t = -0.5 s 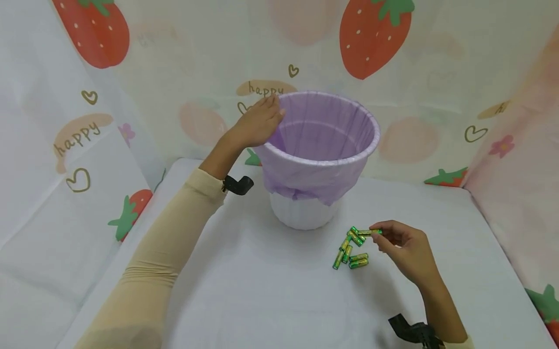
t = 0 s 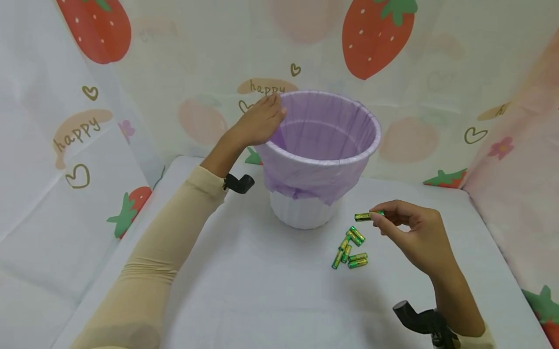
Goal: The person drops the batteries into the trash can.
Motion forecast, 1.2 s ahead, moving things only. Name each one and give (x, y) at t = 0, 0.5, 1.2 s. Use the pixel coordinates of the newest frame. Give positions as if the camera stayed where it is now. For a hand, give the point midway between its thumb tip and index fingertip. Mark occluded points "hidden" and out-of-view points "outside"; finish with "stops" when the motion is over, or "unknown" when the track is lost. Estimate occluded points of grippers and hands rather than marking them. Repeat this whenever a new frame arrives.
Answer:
green and yellow battery: (369, 216) (363, 176) hidden
right hand: (363, 214) (360, 173) unknown

